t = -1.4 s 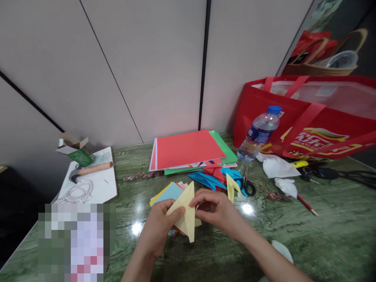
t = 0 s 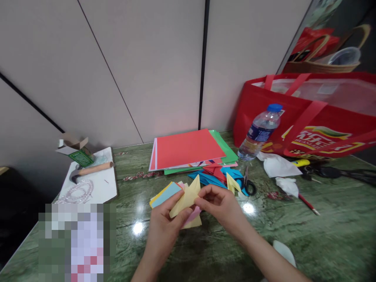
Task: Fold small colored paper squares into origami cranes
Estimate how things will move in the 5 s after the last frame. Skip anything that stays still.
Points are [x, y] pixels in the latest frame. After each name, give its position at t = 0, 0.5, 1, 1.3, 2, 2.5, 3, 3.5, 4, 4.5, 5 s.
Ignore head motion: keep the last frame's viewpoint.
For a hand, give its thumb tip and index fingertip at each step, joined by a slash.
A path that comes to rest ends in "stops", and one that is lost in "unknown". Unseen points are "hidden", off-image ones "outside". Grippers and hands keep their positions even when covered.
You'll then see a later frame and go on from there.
pale yellow origami piece: [187, 197] [190, 198] [189, 198] [189, 195] [193, 199] [195, 198] [194, 200] [190, 198] [200, 203] [198, 202] [189, 205]
left hand: [192, 208]/[185, 190] [196, 208]/[192, 192] [195, 206]/[193, 199] [193, 203]/[193, 200] [197, 209]/[198, 207] [196, 211]/[198, 203] [195, 208]/[199, 206] [194, 207]/[196, 206] [205, 216]/[207, 222] [197, 214]/[204, 221] [202, 226]/[196, 193]
right hand: [194, 200]/[200, 199] [196, 197]/[198, 200] [195, 202]/[202, 200] [196, 203]/[200, 192] [192, 206]/[192, 201] [196, 203]/[192, 198] [194, 207]/[191, 199] [197, 202]/[195, 200] [193, 203]/[195, 206] [194, 200]/[191, 190] [190, 209]/[188, 194]

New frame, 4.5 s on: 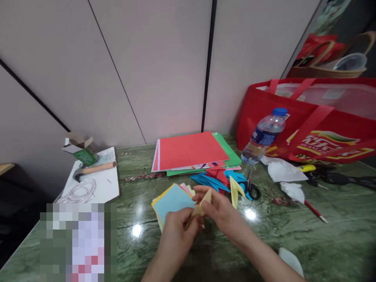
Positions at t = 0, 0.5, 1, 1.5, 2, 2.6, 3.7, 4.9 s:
pale yellow origami piece: [202, 204] [192, 207] [190, 211] [188, 213] [190, 222] [184, 217] [187, 205] [188, 229]
left hand: [201, 216]/[208, 224] [205, 229]/[199, 195] [189, 203]/[185, 188] [187, 204]/[180, 185] [187, 203]/[181, 201] [195, 202]/[187, 198] [195, 205]/[191, 193] [193, 209]/[194, 211]
right hand: [198, 202]/[194, 192] [193, 211]/[191, 196] [195, 216]/[191, 203] [194, 213]/[190, 205] [198, 196]/[197, 205] [193, 217]/[190, 207] [199, 207]/[197, 196] [197, 214]/[191, 207]

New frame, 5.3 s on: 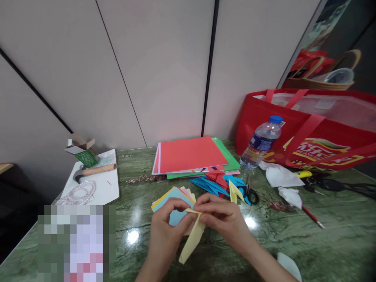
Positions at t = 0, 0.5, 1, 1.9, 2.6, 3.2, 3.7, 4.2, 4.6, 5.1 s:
pale yellow origami piece: [193, 233] [193, 234] [195, 234] [196, 214] [196, 213] [195, 204] [200, 206] [198, 213] [197, 213] [195, 217]
left hand: [193, 214]/[190, 212] [195, 215]/[197, 217] [199, 216]/[200, 218] [197, 217]/[200, 213] [191, 213]/[197, 214] [186, 218]/[195, 214] [186, 209]/[188, 205] [187, 212]/[195, 210] [199, 221]/[197, 210] [192, 210]/[190, 223]
right hand: [198, 218]/[194, 212] [200, 218]/[197, 214] [201, 212]/[197, 214] [201, 206]/[201, 214] [197, 215]/[195, 214] [199, 199]/[198, 189] [199, 210]/[200, 197] [199, 214]/[197, 212] [196, 217]/[196, 215] [193, 220]/[197, 213]

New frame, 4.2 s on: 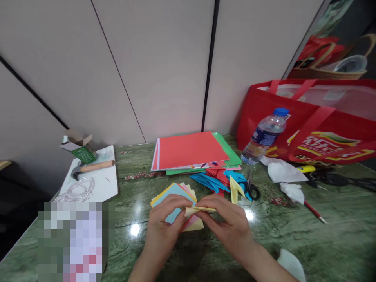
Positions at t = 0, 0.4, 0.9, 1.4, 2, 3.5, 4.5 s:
pale yellow origami piece: [197, 211] [197, 211] [195, 214] [203, 218] [187, 199] [224, 184] [224, 184]
light blue paper square: [173, 194] [173, 194] [173, 194] [173, 194] [173, 194] [176, 201] [190, 196]
left hand: [186, 210]/[195, 208] [198, 218]/[196, 208] [191, 207]/[189, 221] [201, 213]/[197, 221] [185, 199]/[183, 206] unknown
right hand: [199, 212]/[197, 209] [195, 214]/[195, 212] [192, 217]/[196, 210] [194, 210]/[199, 209] [190, 213]/[200, 218] [196, 200]/[196, 198] [197, 206]/[196, 202]

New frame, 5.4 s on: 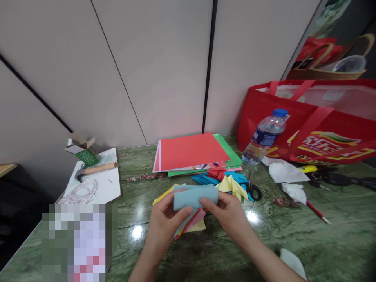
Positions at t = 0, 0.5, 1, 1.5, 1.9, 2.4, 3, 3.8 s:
light blue paper square: [196, 197] [193, 202] [193, 204] [194, 207] stops
left hand: [193, 208]/[188, 190] [186, 200]/[182, 191] [185, 199]/[181, 194] [183, 198]/[183, 195] [183, 199]/[181, 195] stops
right hand: [200, 199]/[201, 204] [198, 204]/[201, 184] [197, 206]/[201, 192] [200, 199]/[200, 196] stops

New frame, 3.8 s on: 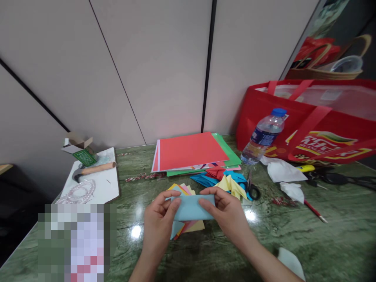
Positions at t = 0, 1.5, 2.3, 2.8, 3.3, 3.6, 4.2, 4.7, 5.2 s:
light blue paper square: [193, 208] [194, 211] [194, 213] [198, 194] [202, 189] [202, 189] [200, 190] [194, 201] [194, 204]
left hand: [181, 199]/[179, 196] [184, 201]/[184, 202] [182, 202]/[183, 202] [149, 188]/[131, 179] [135, 190]/[108, 190] [135, 189]/[109, 184] [144, 184]/[125, 177] [195, 207]/[192, 200] [195, 207]/[193, 202]
right hand: [199, 199]/[201, 197] [198, 199]/[198, 204] [197, 203]/[195, 207] [208, 191]/[206, 193] [213, 188]/[211, 187] [213, 187]/[210, 187] [211, 187]/[207, 187] [202, 194]/[198, 194] [202, 195]/[198, 197]

